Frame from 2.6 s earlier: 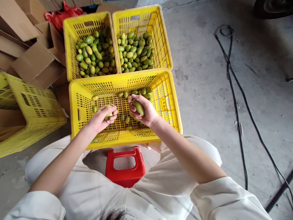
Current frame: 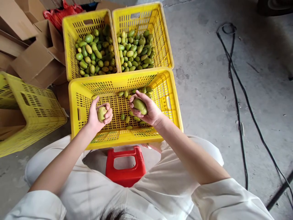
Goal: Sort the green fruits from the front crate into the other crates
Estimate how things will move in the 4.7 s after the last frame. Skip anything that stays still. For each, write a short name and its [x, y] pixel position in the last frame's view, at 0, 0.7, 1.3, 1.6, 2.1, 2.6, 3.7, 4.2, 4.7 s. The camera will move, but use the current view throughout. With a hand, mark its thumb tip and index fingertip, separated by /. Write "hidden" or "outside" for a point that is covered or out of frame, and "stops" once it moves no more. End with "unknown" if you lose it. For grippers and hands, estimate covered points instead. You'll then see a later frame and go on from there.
round yellow-green mango: [102, 113] [103, 112] [102, 112] [101, 109] [97, 109] [101, 111] hidden hidden hidden
large green mango: [140, 106] [141, 107] [140, 109] [138, 99] [133, 125] hidden hidden hidden [127, 116]
small yellowish mango: [94, 97] [94, 97] [94, 97] [94, 97] [94, 97] [94, 97] [94, 97] [96, 98] [112, 110]
left hand: [102, 94]/[105, 108] [102, 93]/[109, 108] [105, 94]/[105, 110] [107, 96]/[107, 100] [94, 102]/[98, 102] [98, 106]/[102, 105] [97, 107]/[96, 102] [103, 104]/[101, 101] [117, 113]/[114, 112]
right hand: [134, 90]/[132, 99] [135, 87]/[132, 100] [132, 90]/[132, 104] [136, 92]/[137, 89] [133, 116]/[131, 116] [128, 106]/[127, 102] unknown

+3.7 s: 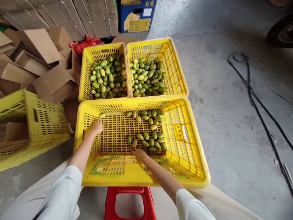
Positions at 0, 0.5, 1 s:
small yellowish mango: [102, 115] [103, 116] [119, 134]
left hand: [103, 126]/[103, 120] [109, 123]/[108, 119] [124, 137]/[121, 135]

